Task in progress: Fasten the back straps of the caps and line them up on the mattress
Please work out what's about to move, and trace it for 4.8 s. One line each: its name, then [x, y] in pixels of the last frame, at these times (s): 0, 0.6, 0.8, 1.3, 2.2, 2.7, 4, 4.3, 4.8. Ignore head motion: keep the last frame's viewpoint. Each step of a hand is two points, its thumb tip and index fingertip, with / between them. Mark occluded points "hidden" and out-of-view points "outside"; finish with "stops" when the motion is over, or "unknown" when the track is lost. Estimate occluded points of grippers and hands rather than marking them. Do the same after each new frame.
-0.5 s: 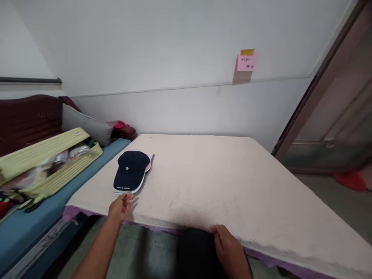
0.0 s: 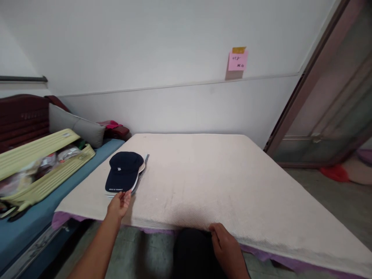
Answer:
navy baseball cap: [124, 170] [123, 165] [129, 158] [196, 162] [209, 193] [197, 195] [208, 195] [208, 198] [209, 201]
left hand: [121, 188]/[124, 187] [127, 176]/[126, 177] [134, 171]/[134, 172] [197, 178]/[197, 179] [183, 181]/[190, 181] [175, 184]/[180, 183] [193, 183]/[193, 178] [195, 184]/[195, 179] [195, 177]/[197, 179]
right hand: [214, 231]/[209, 232] [214, 235]/[208, 235] [214, 227]/[209, 228] [220, 171]/[213, 174] [225, 184]/[216, 179] [218, 194]/[210, 190] [225, 172]/[219, 177] [224, 172]/[221, 172] [223, 173]/[219, 176]

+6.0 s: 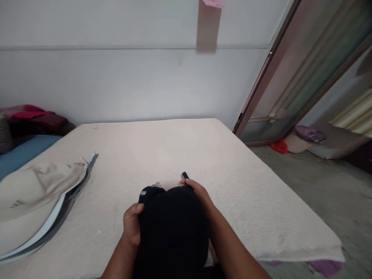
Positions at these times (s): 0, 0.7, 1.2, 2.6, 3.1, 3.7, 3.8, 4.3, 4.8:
navy baseball cap: [173, 232] [170, 227] [181, 224] [173, 224] [178, 228] [174, 231] [173, 231] [179, 230] [180, 233]
left hand: [145, 207]/[151, 208] [154, 192]/[158, 189] [161, 191]/[168, 188] [155, 188]/[157, 182] [163, 189]/[165, 190] [154, 188]/[155, 185] [153, 188]/[155, 187] [166, 190]/[167, 188] [163, 189]/[166, 188]
right hand: [185, 179]/[182, 182] [189, 178]/[187, 181] [197, 174]/[193, 177] [187, 179]/[183, 182] [194, 173]/[190, 176] [180, 183]/[177, 188] [181, 182]/[178, 186] [197, 176]/[195, 172] [188, 177]/[185, 181]

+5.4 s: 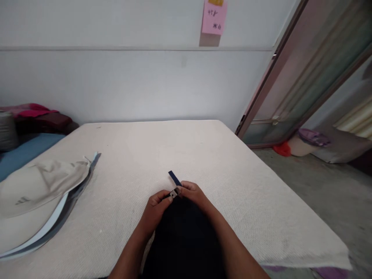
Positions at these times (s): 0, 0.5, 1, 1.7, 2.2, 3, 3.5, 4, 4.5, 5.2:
navy baseball cap: [183, 239] [183, 241] [181, 242] [182, 242] [182, 245] [183, 247] [183, 248] stops
left hand: [173, 196]/[176, 197] [173, 197]/[174, 201] [168, 195]/[171, 197] [168, 194]/[169, 199] [172, 198]/[171, 202] [175, 204]/[173, 207] [175, 204]/[174, 206] [176, 206]/[175, 206] [176, 202]/[177, 205] [176, 206]/[177, 205]
right hand: [177, 188]/[181, 194] [178, 188]/[180, 199] [184, 194]/[181, 197] [182, 192]/[185, 197] [181, 197]/[180, 200] [183, 201]/[183, 204] [183, 200]/[183, 204] [181, 201]/[182, 205] [181, 201]/[182, 206] [180, 198]/[177, 199]

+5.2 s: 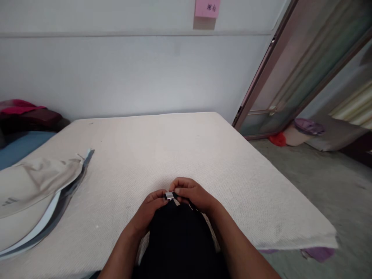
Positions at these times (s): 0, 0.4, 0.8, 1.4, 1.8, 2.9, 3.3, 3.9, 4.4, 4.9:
left hand: [171, 199]/[172, 198] [169, 196]/[170, 196] [170, 198]/[171, 196] [169, 197]/[170, 198] [170, 198]/[171, 198] [174, 205]/[173, 205] [174, 211]/[176, 202] [171, 198]/[167, 210] [170, 198]/[173, 208] [173, 199]/[175, 208]
right hand: [175, 191]/[171, 192] [180, 180]/[174, 189] [177, 196]/[176, 197] [178, 191]/[172, 192] [178, 197]/[173, 193] [176, 200]/[174, 198] [175, 201]/[175, 199] [173, 200]/[174, 200] stops

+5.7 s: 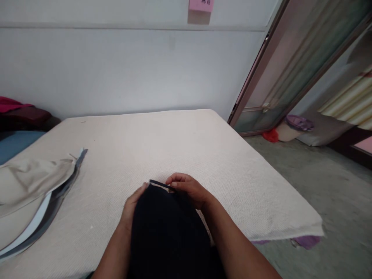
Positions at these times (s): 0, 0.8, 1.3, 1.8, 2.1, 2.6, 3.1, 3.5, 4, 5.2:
navy baseball cap: [169, 234] [167, 201] [145, 176] [196, 129] [221, 133] [224, 134] stops
beige baseball cap: [23, 197] [23, 197] [23, 197] [23, 197] [23, 197] [23, 197] [23, 197] [23, 197] [23, 197] outside
left hand: [149, 183]/[157, 187] [147, 188]/[154, 184] [125, 178]/[134, 164] [146, 180]/[154, 174] [148, 181]/[155, 175] [151, 181]/[155, 177] [113, 191]/[110, 191] [29, 235]/[19, 242] unknown
right hand: [172, 186]/[169, 184] [190, 160]/[185, 162] [175, 184]/[172, 186] [218, 151]/[220, 155] [232, 144]/[236, 149] [238, 150]/[242, 152] [210, 171]/[209, 170] [205, 172]/[205, 171] [206, 171]/[206, 170] [196, 172]/[198, 172]

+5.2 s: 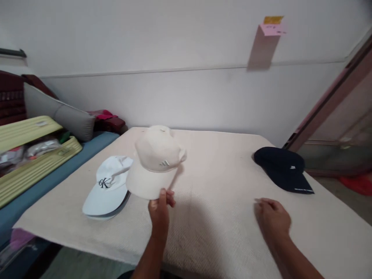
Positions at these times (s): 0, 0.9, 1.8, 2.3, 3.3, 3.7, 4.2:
beige baseball cap: [156, 162] [235, 213] [243, 260] [243, 256] [243, 258] [242, 260] [245, 264]
left hand: [162, 189]/[169, 194] [205, 232]/[216, 236] [218, 235]/[222, 233] [222, 216]/[224, 215] [222, 213]/[222, 220] [222, 217]/[222, 224] [224, 223]/[225, 231]
right hand: [255, 200]/[255, 200] [251, 194]/[241, 193] [242, 216]/[231, 215] [235, 208]/[234, 217] [234, 219]/[236, 227] [237, 223]/[237, 230] [237, 226]/[237, 232]

